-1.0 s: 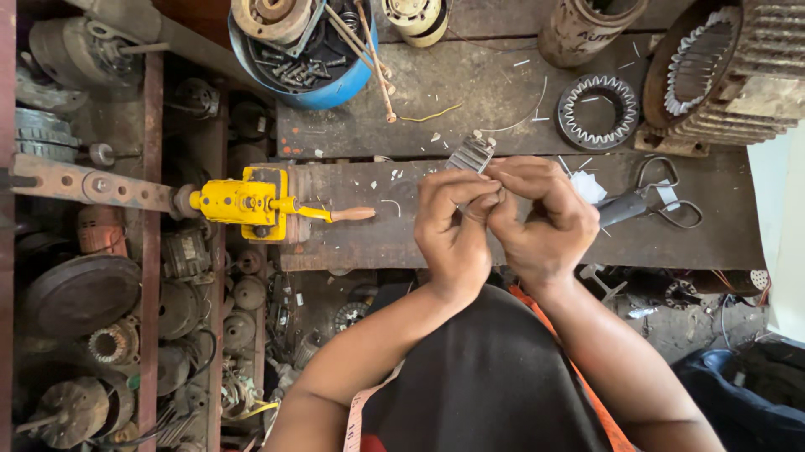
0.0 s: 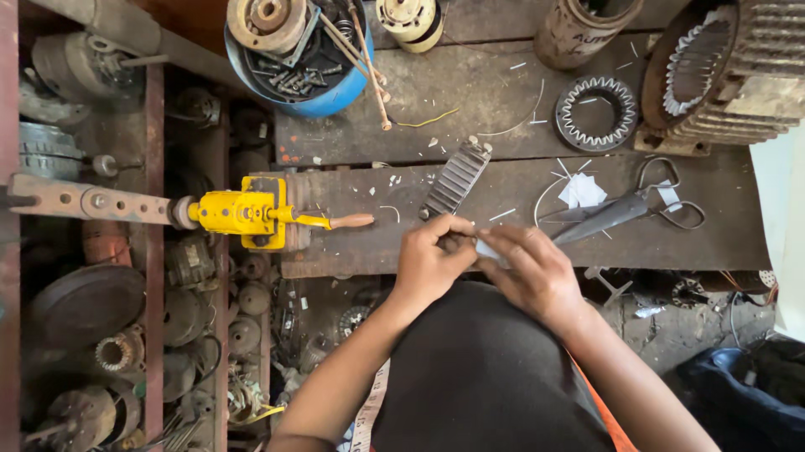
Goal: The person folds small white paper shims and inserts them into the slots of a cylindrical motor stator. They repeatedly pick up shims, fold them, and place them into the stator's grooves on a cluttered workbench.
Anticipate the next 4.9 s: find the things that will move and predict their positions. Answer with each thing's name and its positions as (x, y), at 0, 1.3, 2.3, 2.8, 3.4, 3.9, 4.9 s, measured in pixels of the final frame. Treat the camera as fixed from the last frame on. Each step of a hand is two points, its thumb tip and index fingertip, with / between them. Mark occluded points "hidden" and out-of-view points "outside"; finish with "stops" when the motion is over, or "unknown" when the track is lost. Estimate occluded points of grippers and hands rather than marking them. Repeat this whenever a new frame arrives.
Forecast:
small ribbed silver motor stator: (457, 180) (468, 157) (456, 171) (454, 173) (481, 164) (483, 158) (483, 158)
white paper shim: (489, 251) (478, 186) hidden hidden hidden hidden hidden
white paper shim: hidden hidden hidden (585, 189) (597, 214) (535, 245) (534, 244)
left hand: (472, 242)/(472, 232) (476, 153)/(460, 143) (467, 156)/(458, 151) (436, 196)/(436, 184) (510, 117)/(476, 123) (537, 228)/(538, 218) (537, 225)/(533, 218)
right hand: (485, 256)/(491, 232) (478, 196)/(482, 185) (555, 199)/(561, 187) (581, 183)/(594, 170) (608, 212)/(619, 197) (547, 235)/(554, 232) (552, 231)/(558, 225)

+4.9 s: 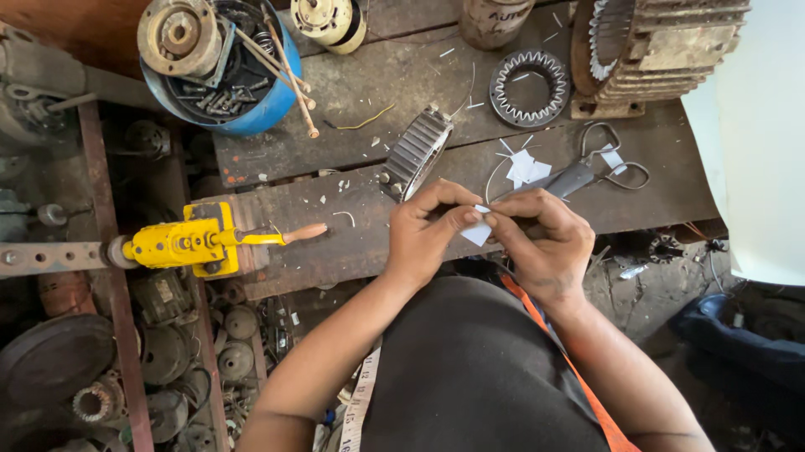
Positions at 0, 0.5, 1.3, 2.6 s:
white paper shim: (477, 231) (495, 239) (484, 237) (480, 245)
left hand: (477, 211)/(473, 205) (489, 237)/(484, 239) (477, 220)/(478, 213) (471, 249)/(469, 247)
right hand: (491, 216)/(496, 208) (494, 243)/(505, 231) (493, 223)/(497, 212) (479, 243)/(487, 234)

